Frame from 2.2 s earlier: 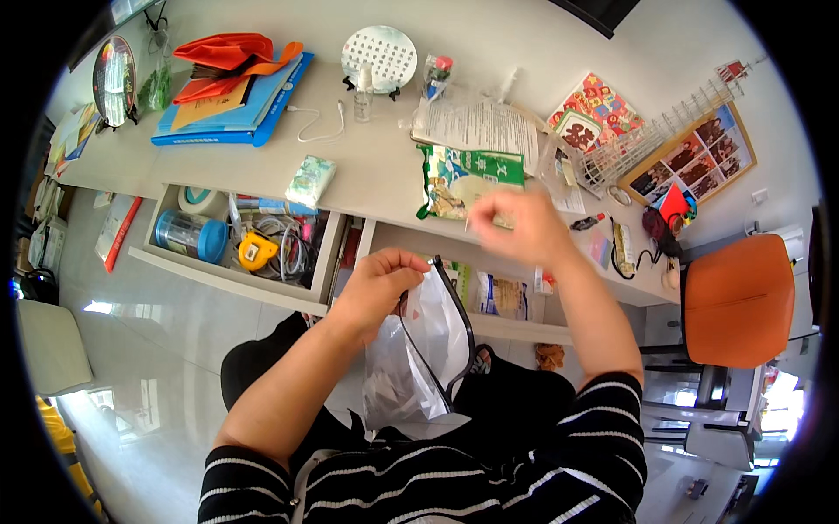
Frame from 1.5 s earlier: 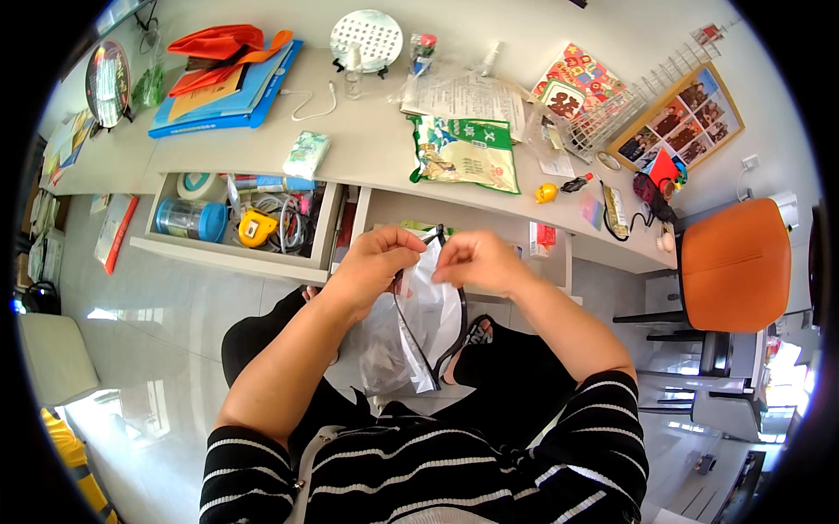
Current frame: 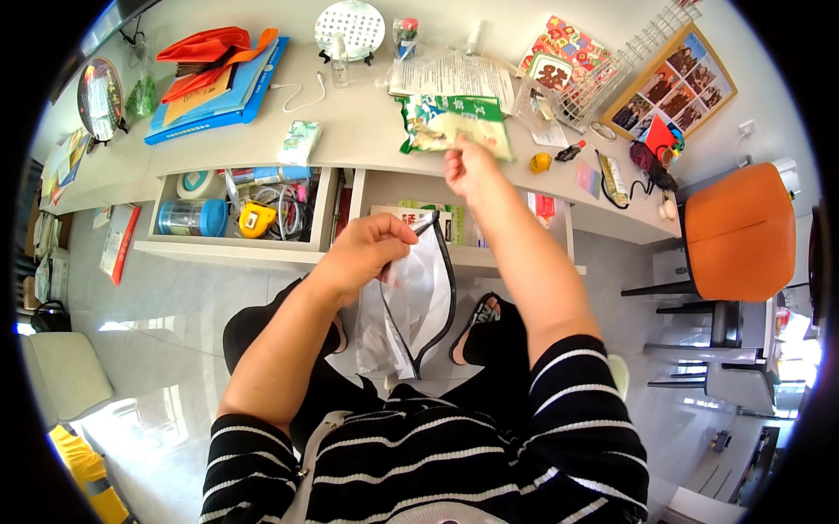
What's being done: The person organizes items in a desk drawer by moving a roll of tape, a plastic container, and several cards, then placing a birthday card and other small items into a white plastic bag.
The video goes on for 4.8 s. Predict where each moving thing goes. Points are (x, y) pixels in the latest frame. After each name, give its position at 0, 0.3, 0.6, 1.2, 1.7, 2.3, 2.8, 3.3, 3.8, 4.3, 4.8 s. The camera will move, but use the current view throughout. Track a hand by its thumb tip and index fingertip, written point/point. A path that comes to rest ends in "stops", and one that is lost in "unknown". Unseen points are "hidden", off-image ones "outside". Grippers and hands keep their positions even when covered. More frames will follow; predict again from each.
translucent white bag with black trim: (409, 301) (368, 298) (381, 317) (428, 314) (417, 327) (439, 316) (525, 303) (532, 293) (513, 310) (488, 340) (492, 332)
green and cream packet: (455, 126) (493, 175) (449, 195) (429, 197) stops
small round yellow object: (540, 162) (540, 162) (540, 162) (583, 180) (471, 167) (261, 195) stops
pastel sticky note pad with white back: (587, 179) (587, 179) (587, 179) (587, 179) (587, 179) (587, 179) (587, 179) (582, 179) (560, 204) (416, 220) (403, 223)
left hand: (403, 246)/(409, 240) (353, 245)/(359, 240) (371, 266)/(379, 261) (424, 264)/(430, 258) (439, 285)/(443, 283) (444, 270)/(449, 266) (514, 238)/(521, 232) (512, 246)/(516, 240) (510, 276)/(517, 270) (505, 310)/(511, 305) (499, 305)/(506, 299)
right hand: (462, 129)/(450, 145) (521, 147)/(496, 169) (460, 179)/(435, 196) (574, 174)/(586, 172) (464, 178)/(465, 161) (388, 178)/(383, 169) (564, 189)/(559, 199) (580, 205)/(580, 187) (569, 212)/(565, 202) (433, 209)/(421, 201) (442, 193)/(432, 181)

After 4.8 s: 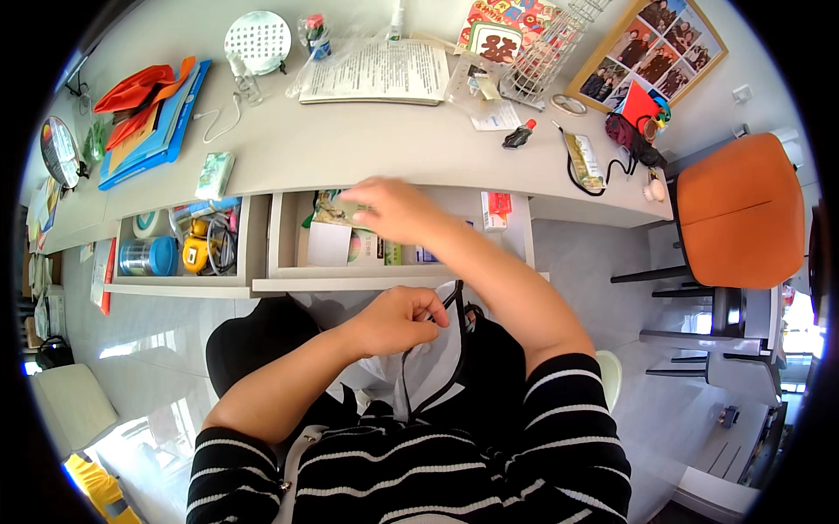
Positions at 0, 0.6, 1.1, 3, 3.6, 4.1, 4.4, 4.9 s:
translucent white bag with black trim: (422, 364) (419, 345) (419, 342) (464, 344) (440, 313) (444, 331) (426, 352) (406, 335)
white printed card: (496, 119) (480, 114) (464, 203) (464, 348) hidden hidden hidden hidden
thin roll of tape: (569, 105) (569, 105) (569, 105) (569, 105) (569, 109) (450, 338) (440, 332) (407, 334)
left hand: (428, 334)/(440, 325) (419, 305)/(426, 299) (413, 287)/(419, 281) (443, 299)/(443, 290) (408, 278)/(407, 267) (423, 284)/(425, 276) (427, 296)/(431, 289) (407, 275)/(409, 268)
right hand: (365, 206)/(353, 194) (465, 135)/(466, 131) (512, 186)/(501, 192) (525, 235)/(522, 236) (577, 120)/(579, 117) (469, 331)/(457, 336) (433, 337)/(433, 338) (448, 299)/(446, 279)

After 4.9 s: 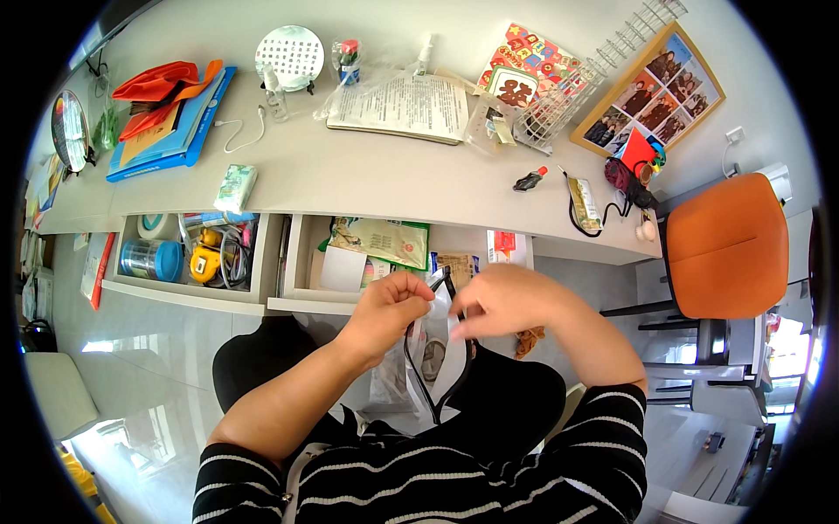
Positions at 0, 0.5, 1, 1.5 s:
translucent white bag with black trim: (426, 360) (422, 354) (404, 372) (375, 403)
clear plastic container: (493, 127) (498, 118) (458, 125) (205, 244)
left hand: (430, 305)/(432, 298) (425, 304)/(428, 298) (420, 317)/(426, 310) (406, 356)/(410, 346)
right hand: (466, 328)/(463, 309) (473, 122)/(522, 124) (456, 149)/(479, 127) (225, 268)/(222, 222)

